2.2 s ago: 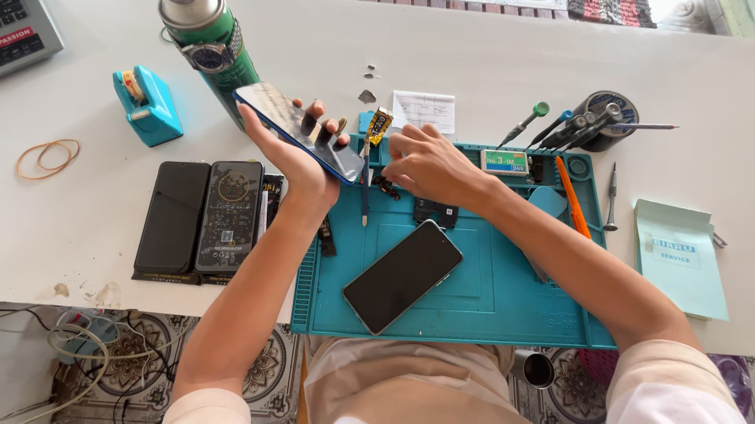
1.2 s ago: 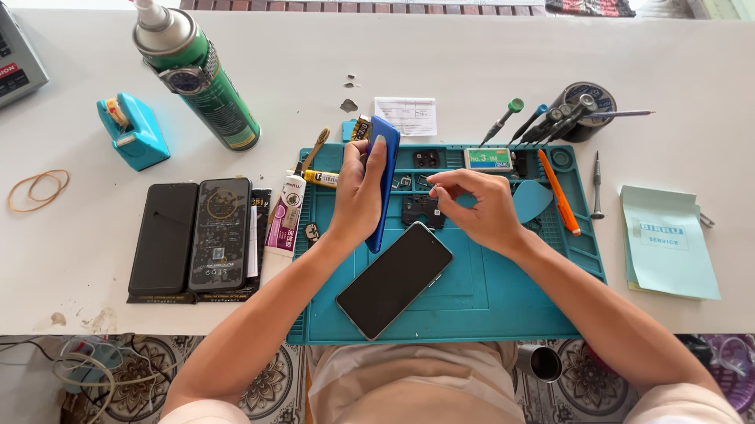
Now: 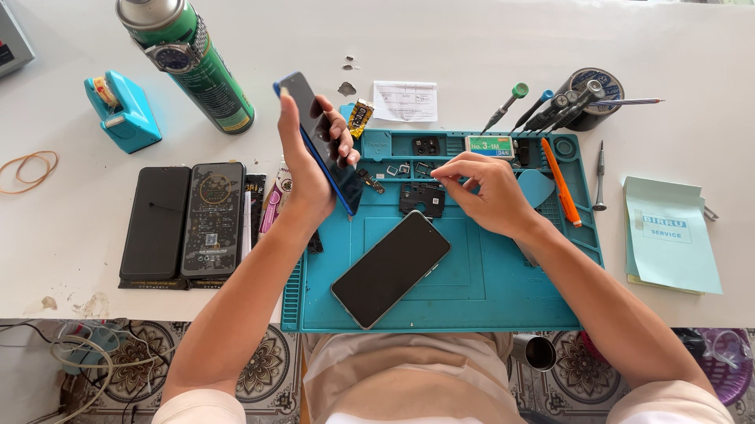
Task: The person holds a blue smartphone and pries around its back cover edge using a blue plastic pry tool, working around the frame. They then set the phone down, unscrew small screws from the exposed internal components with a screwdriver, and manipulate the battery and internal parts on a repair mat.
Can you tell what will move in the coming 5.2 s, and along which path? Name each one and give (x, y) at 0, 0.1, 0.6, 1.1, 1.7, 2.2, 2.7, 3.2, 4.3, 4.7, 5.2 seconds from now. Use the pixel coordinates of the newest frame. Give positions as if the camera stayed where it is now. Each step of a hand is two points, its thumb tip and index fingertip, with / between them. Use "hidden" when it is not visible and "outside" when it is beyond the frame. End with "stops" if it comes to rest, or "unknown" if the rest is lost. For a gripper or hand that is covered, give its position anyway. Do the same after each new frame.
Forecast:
blue smartphone: (320, 144) (322, 143) (301, 134) (232, 144) (218, 120) (225, 144) (211, 183) (191, 211) (244, 158) (238, 151) (276, 135)
thin blue-handled brush: (341, 189) (341, 189) (341, 189) (337, 188) (325, 186) (326, 301) (326, 301) (326, 301) (326, 301) (378, 198) (428, 163)
slim yellow and white glue tube: hidden hidden hidden hidden hidden (321, 181) (307, 225) (304, 248) (311, 233) stops
left hand: (277, 97)/(327, 110) (282, 97)/(330, 110) (250, 95)/(304, 100) (164, 122)/(231, 104) (138, 105)/(212, 82) (130, 123)/(215, 98) (92, 152)/(198, 123) (62, 177)/(167, 148) (142, 122)/(233, 100) (136, 116)/(229, 92) (187, 98)/(273, 80)
right hand: (444, 181)/(432, 174) (443, 184)/(433, 177) (422, 288)/(392, 227) (311, 276)/(300, 215) (310, 198)/(318, 180) (322, 198)/(326, 175) (297, 217)/(317, 213) (290, 250)/(321, 251) (402, 308)/(361, 276) (377, 220)/(379, 208) (444, 289)/(378, 237)

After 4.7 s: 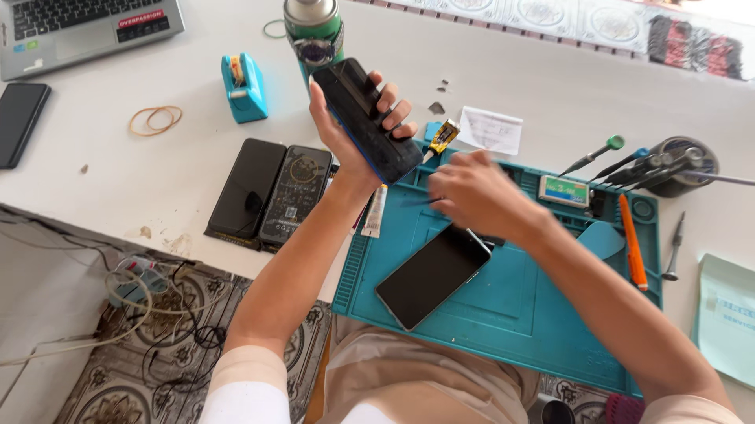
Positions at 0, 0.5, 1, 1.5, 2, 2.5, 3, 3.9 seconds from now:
blue smartphone: (366, 121) (394, 118) (404, 115) (387, 121) (440, 126) (410, 109) (458, 121) (480, 105)
black phone with silver rim: (433, 276) (431, 277) (397, 251) (386, 242) stops
thin blue-handled brush: (439, 200) (480, 186) stops
left hand: (307, 80)/(376, 77) (341, 76)/(407, 76) (349, 75)/(419, 74) (338, 78)/(401, 83) (401, 83)/(462, 90) (364, 69)/(429, 69) (414, 81)/(479, 80) (444, 85)/(493, 95)
right hand: (443, 211)/(447, 201) (488, 280)/(441, 224) (444, 238)/(403, 218) (491, 209)/(484, 199) (496, 214)/(486, 189) (472, 167)/(474, 155) (516, 179)/(526, 159) (728, 376)/(622, 338)

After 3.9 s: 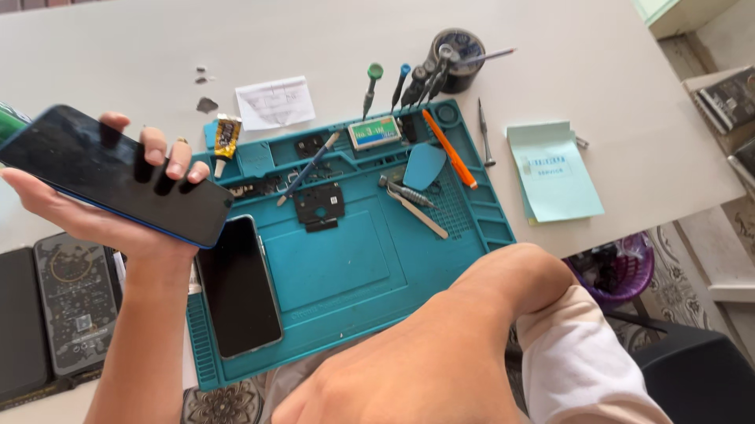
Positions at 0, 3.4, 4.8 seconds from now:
blue smartphone: (116, 177) (86, 159) (102, 195)
light blue plastic pry tool: (423, 166) (423, 166) (432, 141)
left hand: (11, 191)/(127, 155) outside/(94, 124) (35, 150)/(99, 148)
right hand: outside/(384, 414) (500, 390)/outside (363, 180)/(373, 162)

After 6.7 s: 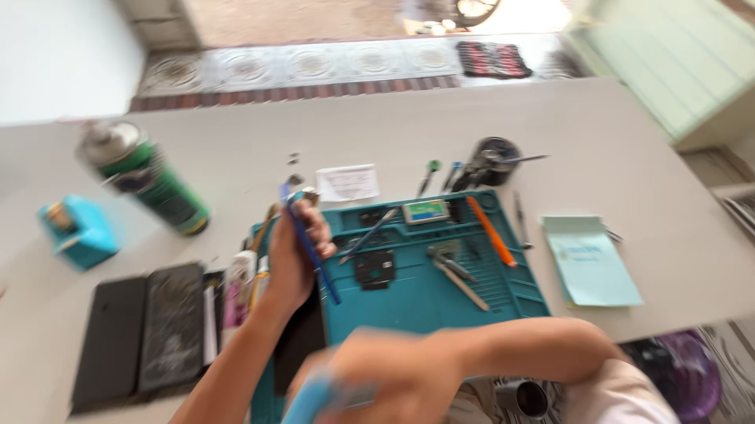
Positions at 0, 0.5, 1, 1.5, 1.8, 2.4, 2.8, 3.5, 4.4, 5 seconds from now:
blue smartphone: (310, 241) (345, 258) (353, 258) (357, 257) (356, 254) (357, 248) (362, 239) (367, 229) (361, 230) (364, 216)
light blue plastic pry tool: hidden (382, 239) (389, 240) (394, 234) (391, 234) (386, 245) (392, 233) (395, 238) (381, 270) (383, 252)
left hand: (283, 206)/(308, 216) (336, 221)/(350, 220) (350, 228)/(358, 227) (361, 232)/(360, 222) (359, 229)/(359, 220) (356, 214)/(358, 221) (361, 213)/(360, 204) (365, 223)/(364, 202) (357, 214)/(365, 230) (357, 218)/(354, 206)

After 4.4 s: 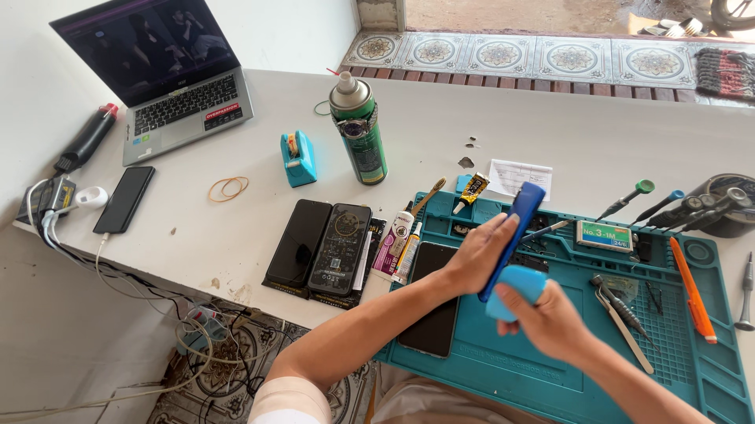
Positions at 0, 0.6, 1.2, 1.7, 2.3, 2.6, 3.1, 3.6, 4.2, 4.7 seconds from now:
blue smartphone: (511, 240) (519, 227) (512, 229) (515, 242) (499, 226) (501, 226) (504, 226) (503, 224) (504, 229) (487, 220)
light blue plastic pry tool: (517, 292) (525, 273) (529, 275) (532, 281) (521, 289) (513, 299) (517, 296) (521, 294) (518, 303) (539, 286)
left hand: (515, 222)/(515, 242) (513, 226)/(510, 212) (506, 226)/(506, 221) (513, 237)/(513, 234) (497, 219)/(500, 228) (500, 219)/(502, 228) (504, 223)/(506, 226) (507, 220)/(506, 221) (508, 225)/(504, 227) (482, 213)/(489, 230)
right hand: (502, 288)/(501, 309) (515, 267)/(508, 289) (523, 265)/(514, 276) (529, 273)/(518, 290) (525, 278)/(510, 278) (510, 290)/(502, 292) (512, 286)/(507, 289) (512, 283)/(515, 287) (504, 294)/(512, 300) (528, 279)/(529, 281)

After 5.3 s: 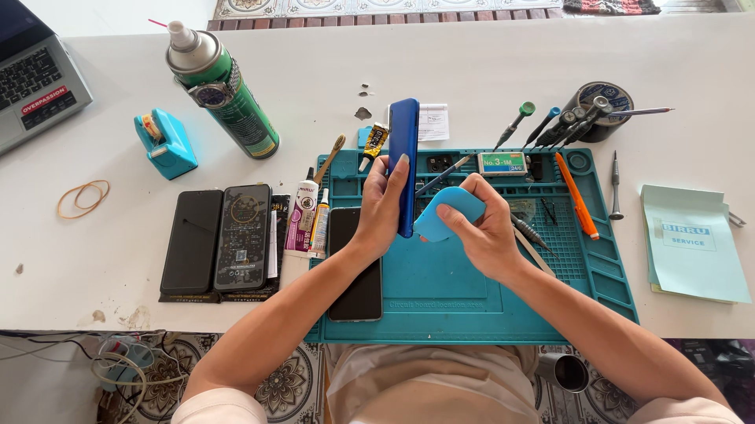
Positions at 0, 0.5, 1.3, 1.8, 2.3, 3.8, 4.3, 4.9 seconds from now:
blue smartphone: (403, 167) (395, 159) (409, 153) (401, 152) (397, 147) (411, 159) (418, 154) (403, 149)
left hand: (401, 160)/(406, 168) (394, 154)/(400, 161) (406, 151)/(404, 155) (398, 149)/(399, 151) (393, 143)/(396, 147) (412, 156)/(408, 158) (418, 153)/(411, 159) (404, 145)/(401, 154)
right hand: (442, 210)/(455, 207) (438, 209)/(447, 214) (433, 219)/(426, 216) (433, 214)/(424, 213) (427, 222)/(418, 221) (426, 222)/(419, 228) (424, 224)/(418, 225) (428, 220)/(417, 214)

